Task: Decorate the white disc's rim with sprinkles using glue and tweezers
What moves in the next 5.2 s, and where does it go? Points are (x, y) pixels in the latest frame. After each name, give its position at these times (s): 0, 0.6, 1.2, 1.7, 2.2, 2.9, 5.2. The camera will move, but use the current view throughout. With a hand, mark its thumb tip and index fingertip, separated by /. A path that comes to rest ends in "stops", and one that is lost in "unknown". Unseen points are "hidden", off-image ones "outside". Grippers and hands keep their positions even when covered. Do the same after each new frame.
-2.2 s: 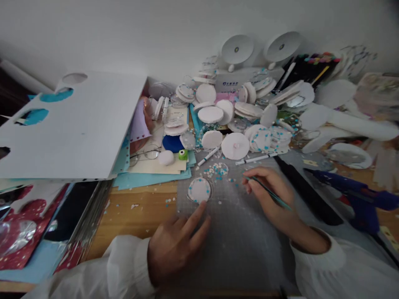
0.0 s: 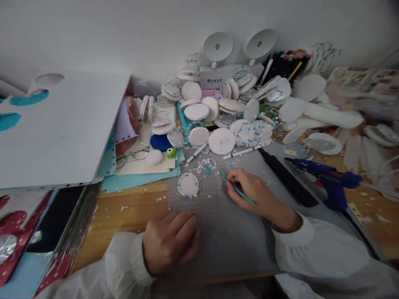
teal tweezers: (239, 191) (248, 189) (229, 218) (231, 216) (231, 219) (238, 202) (185, 234)
blue hot glue gun: (328, 177) (328, 177) (328, 177) (328, 177) (328, 177) (328, 177) (331, 167)
tiny blue sprinkle: (218, 174) (217, 181) (196, 209) (198, 212) (197, 218) (206, 201) (184, 201)
left hand: (195, 229)/(200, 223) (201, 220)/(206, 231) (198, 213)/(206, 224) (197, 216)/(206, 225) (199, 221)/(207, 230) (194, 222)/(196, 230) (190, 214)/(192, 240)
right hand: (231, 185)/(228, 181) (235, 184)/(245, 183) (220, 212)/(227, 212) (221, 209)/(229, 208) (219, 212)/(228, 212) (227, 195)/(238, 195) (286, 185)/(304, 182)

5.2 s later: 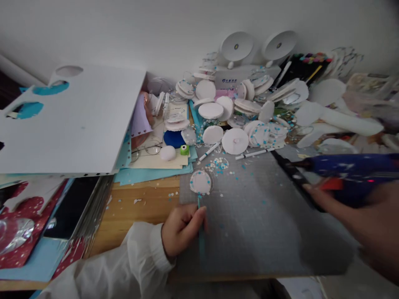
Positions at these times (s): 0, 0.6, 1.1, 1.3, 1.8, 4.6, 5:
teal tweezers: (201, 228) (204, 212) (205, 215) (205, 215) (205, 215) (206, 235) (205, 233)
blue hot glue gun: (355, 172) (258, 189) (252, 191) (253, 191) (254, 191) (341, 177) (341, 177)
tiny blue sprinkle: (199, 197) (207, 202) (208, 203) (208, 203) (207, 204) (202, 201) (203, 197)
left hand: (208, 209)/(207, 235) (211, 213)/(205, 240) (211, 215)/(204, 241) (211, 216)/(203, 241) (211, 216)/(202, 241) (213, 214)/(212, 242) (213, 209)/(195, 234)
right hand: (304, 187)/(324, 186) (247, 197)/(254, 201) (245, 198)/(251, 200) (245, 199)/(250, 200) (246, 197)/(252, 202) (304, 231)/(307, 227) (211, 241)/(206, 244)

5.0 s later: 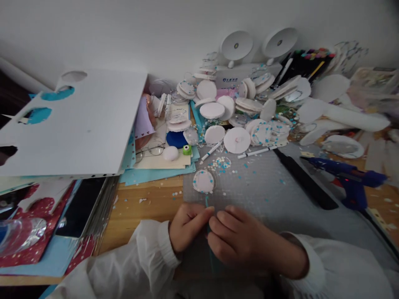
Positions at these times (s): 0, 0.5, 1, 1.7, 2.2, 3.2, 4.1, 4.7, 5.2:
teal tweezers: (209, 231) (254, 208) (254, 194) (259, 197) (258, 204) (256, 197) (254, 194) (256, 194) (255, 191)
white disc with sprinkle-decorated wire rim: (203, 181) (203, 181) (205, 185) (208, 193) (209, 194) (208, 194) (208, 194) (208, 195) (220, 222)
tiny blue sprinkle: (206, 196) (223, 190) (220, 193) (222, 196) (220, 197) (220, 197) (220, 198) (221, 198) (217, 203)
left hand: (216, 207)/(200, 232) (211, 217)/(214, 218) (206, 202)/(207, 197) (206, 210)/(210, 202) (207, 210)/(210, 203) (207, 210)/(210, 203) (207, 211)/(210, 203) (207, 212)/(211, 204) (207, 208)/(205, 213)
right hand: (216, 238)/(210, 241) (241, 202)/(256, 213) (246, 188)/(257, 193) (253, 191)/(264, 197) (249, 198)/(260, 204) (248, 190)/(261, 196) (243, 188)/(258, 194) (249, 188)/(260, 191) unknown

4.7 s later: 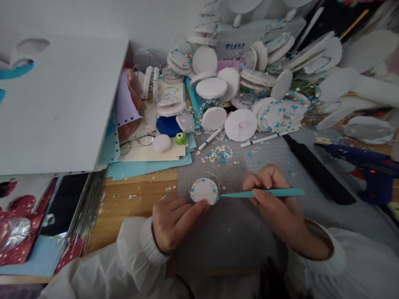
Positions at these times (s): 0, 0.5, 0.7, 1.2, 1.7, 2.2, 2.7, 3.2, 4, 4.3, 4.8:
teal tweezers: (262, 194) (262, 192) (262, 191) (250, 192) (251, 192) (249, 191) (249, 192) (248, 193) (288, 170) (261, 198) (265, 200)
white disc with sprinkle-decorated wire rim: (204, 192) (217, 230) (217, 239) (218, 240) (219, 240) (219, 240) (220, 241) (221, 241) (189, 177) stops
tiny blue sprinkle: (218, 198) (214, 205) (216, 209) (218, 211) (219, 211) (220, 211) (219, 213) (218, 213) hidden hidden hidden
left hand: (202, 211)/(207, 204) (201, 213)/(199, 216) (203, 213)/(202, 216) (205, 215)/(204, 219) (207, 215)/(204, 218) (207, 216)/(205, 220) (208, 216)/(205, 220) (210, 217)/(205, 220) (192, 198)/(197, 190) (195, 198)/(198, 191) (203, 216)/(205, 223)

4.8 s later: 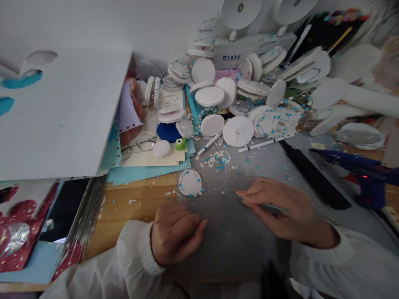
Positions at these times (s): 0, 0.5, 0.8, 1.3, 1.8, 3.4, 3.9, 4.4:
teal tweezers: (262, 205) (268, 204) (257, 224) (256, 216) (255, 214) (197, 254) (198, 242) (200, 239)
blue hot glue gun: (365, 171) (365, 171) (365, 171) (365, 171) (365, 171) (360, 166) (324, 165) (265, 188)
tiny white sprinkle: (223, 193) (221, 197) (210, 214) (210, 213) (210, 215) (202, 204) (200, 199) (205, 203)
left hand: (202, 221)/(204, 228) (208, 222)/(212, 218) (211, 220)/(213, 221) (208, 217)/(217, 220) (209, 219)/(219, 223) (205, 220)/(206, 243) (206, 216)/(203, 238) (207, 217)/(200, 240)
right hand: (249, 204)/(240, 206) (258, 209)/(257, 206) (249, 228)/(246, 228) (251, 220)/(253, 215) (249, 218)/(249, 214) (353, 181)/(361, 179) (289, 181)/(305, 180) (252, 196)/(262, 203)

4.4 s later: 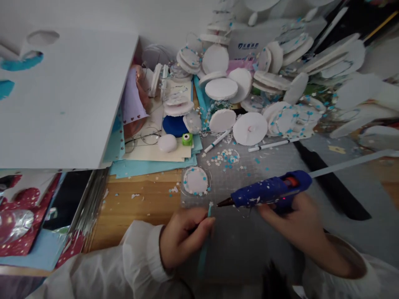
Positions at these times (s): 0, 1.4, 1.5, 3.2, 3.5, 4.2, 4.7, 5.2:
teal tweezers: (205, 241) (205, 240) (205, 240) (206, 254) (209, 254) (276, 254) (282, 201) (277, 216)
blue hot glue gun: (274, 191) (273, 192) (273, 192) hidden (386, 187) stops
white disc with sprinkle-decorated wire rim: (196, 180) (196, 180) (196, 180) (196, 180) (196, 180) (196, 180) (195, 182) (201, 204)
tiny white sprinkle: (211, 203) (212, 205) (212, 205) (207, 210) (207, 210) (223, 192) (233, 181) (224, 199)
left hand: (213, 219)/(204, 241) (214, 221)/(204, 244) (214, 221)/(204, 244) (215, 227)/(209, 251) (217, 224)/(217, 246) (226, 223)/(230, 225) (202, 196)/(200, 158) (201, 222)/(199, 175)

